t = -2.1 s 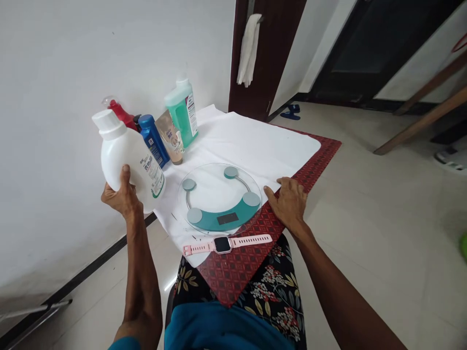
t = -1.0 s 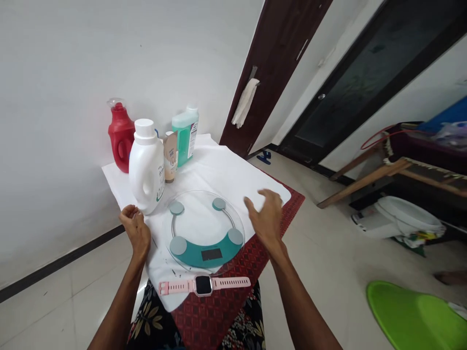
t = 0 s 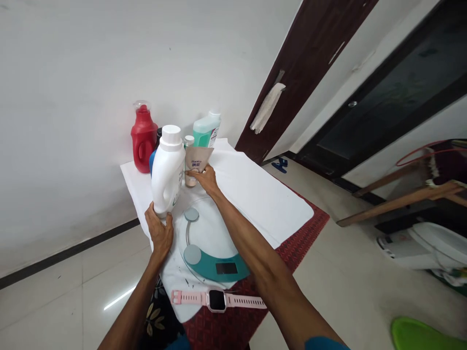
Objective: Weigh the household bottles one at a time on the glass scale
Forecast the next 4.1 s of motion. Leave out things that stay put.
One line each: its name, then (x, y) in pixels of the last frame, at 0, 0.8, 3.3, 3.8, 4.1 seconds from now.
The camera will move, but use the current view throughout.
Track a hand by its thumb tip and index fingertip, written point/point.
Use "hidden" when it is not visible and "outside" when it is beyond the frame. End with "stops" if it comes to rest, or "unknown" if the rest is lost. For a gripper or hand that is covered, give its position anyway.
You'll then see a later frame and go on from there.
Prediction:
beige conditioner tube: (196, 164) (241, 217) (330, 185) stops
right hand: (186, 170)/(194, 167) (219, 236)/(231, 214) (202, 141)/(215, 132) (197, 136)/(195, 140) (201, 132)/(199, 141)

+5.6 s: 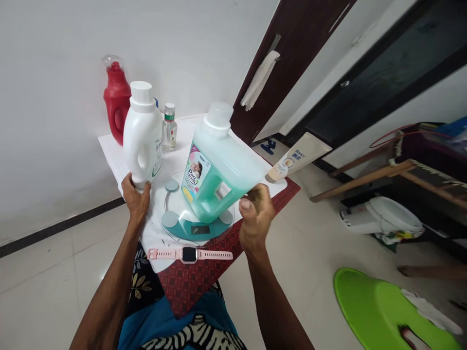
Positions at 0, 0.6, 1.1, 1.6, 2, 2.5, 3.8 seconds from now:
green liquid detergent jug: (219, 167) (222, 163) (268, 137) stops
small clear bottle: (169, 127) (169, 127) (169, 127) (169, 127) (169, 127) hidden (204, 183)
left hand: (147, 184)/(132, 173) (150, 182)/(133, 176) (153, 179)/(135, 180) (151, 180)/(136, 181) (150, 181)/(135, 178) (148, 182)/(135, 175) (147, 185)/(133, 174)
right hand: (242, 196)/(240, 193) (219, 183)/(228, 202) (271, 133)/(267, 153) unknown

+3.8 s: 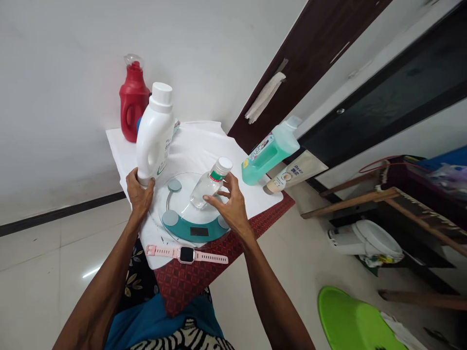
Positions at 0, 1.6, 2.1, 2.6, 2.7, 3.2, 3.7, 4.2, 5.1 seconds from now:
white detergent jug: (155, 135) (155, 135) (155, 132) (168, 127) (175, 124) (231, 161) (223, 180) (226, 182) (251, 136)
small clear bottle: (209, 185) (282, 179) (275, 180) stops
left hand: (151, 181)/(138, 169) (153, 179)/(137, 171) (150, 178)/(141, 170) (157, 186)/(141, 166) (152, 187)/(139, 167) (150, 184)/(145, 172) (149, 184)/(147, 176) (150, 184)/(149, 178) (158, 180)/(153, 177)
right hand: (206, 194)/(219, 175) (259, 180)/(279, 178) (129, 148)/(138, 150) (168, 118)/(165, 134) (180, 114)/(178, 135) (243, 164)/(241, 179) (232, 187)/(224, 203) (233, 209)/(230, 209) (257, 128)/(253, 142)

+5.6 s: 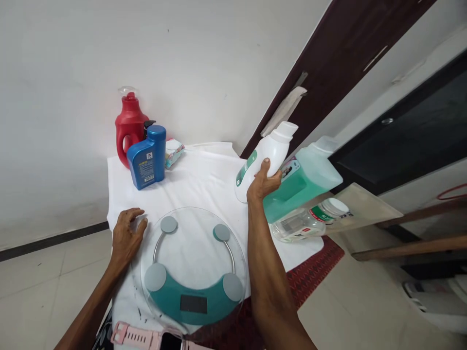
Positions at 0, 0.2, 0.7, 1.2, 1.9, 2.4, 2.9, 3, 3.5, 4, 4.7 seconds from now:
blue plastic bottle: (147, 158) (147, 158) (146, 158) (158, 162) (186, 183) (198, 236) (200, 233) (201, 230) (274, 214) (275, 208) (275, 208)
right hand: (268, 160)/(265, 167) (245, 165)/(267, 161) (123, 159)/(165, 150) (142, 165)/(160, 148) (182, 190)/(196, 188) (192, 256)/(220, 232) (193, 261)/(225, 242) (190, 253)/(214, 244) (271, 219)/(291, 218) (262, 210)/(313, 211) (173, 166)/(168, 157)

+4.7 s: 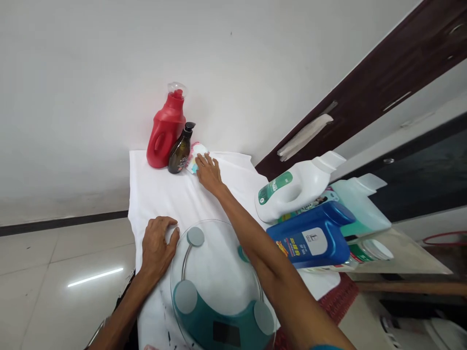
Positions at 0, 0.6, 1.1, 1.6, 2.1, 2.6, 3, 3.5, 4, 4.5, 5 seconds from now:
pink wet wipes pack: (197, 158) (195, 158) (205, 166) (226, 190) (217, 254) (222, 262) (217, 261) (240, 180) (244, 180) (247, 176) (247, 176)
dark pump bottle: (180, 151) (180, 151) (180, 151) (180, 151) (180, 151) (180, 151) (180, 151) (180, 151) (180, 151) (183, 144) (198, 163)
left hand: (175, 228)/(177, 226) (176, 228)/(177, 226) (176, 228)/(177, 226) (175, 228)/(174, 227) (173, 230)/(173, 228) (223, 295)/(240, 230) (227, 301)/(240, 262) (268, 187)/(252, 171) (263, 178)/(250, 160) (195, 156)/(180, 145) (211, 175)/(199, 162)
right hand: (200, 171)/(194, 160) (191, 158)/(185, 154) (202, 174)/(215, 160) (233, 209)/(243, 208) (226, 296)/(245, 263) outside (303, 316)/(296, 337) (312, 317)/(298, 335) (317, 323)/(297, 327) (310, 319)/(297, 334) (305, 309)/(304, 338)

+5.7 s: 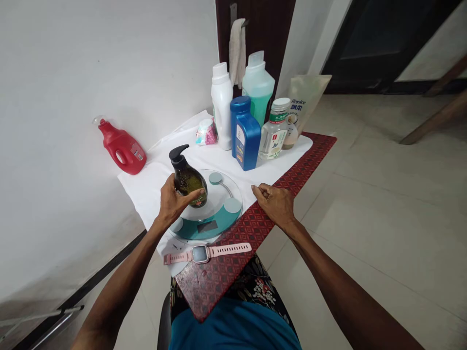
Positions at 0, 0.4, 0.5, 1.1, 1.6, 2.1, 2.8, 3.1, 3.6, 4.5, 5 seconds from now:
dark pump bottle: (189, 182) (190, 181) (190, 181) (204, 130) (212, 131) stops
red detergent jug: (123, 148) (123, 148) (123, 148) (123, 148) (123, 148) (121, 155) (119, 166) (130, 163) (179, 173) (176, 174) (159, 136)
left hand: (202, 188)/(187, 181) (185, 196)/(167, 173) (190, 198)/(175, 175) (214, 137)/(202, 133) (219, 140)/(202, 132) unknown

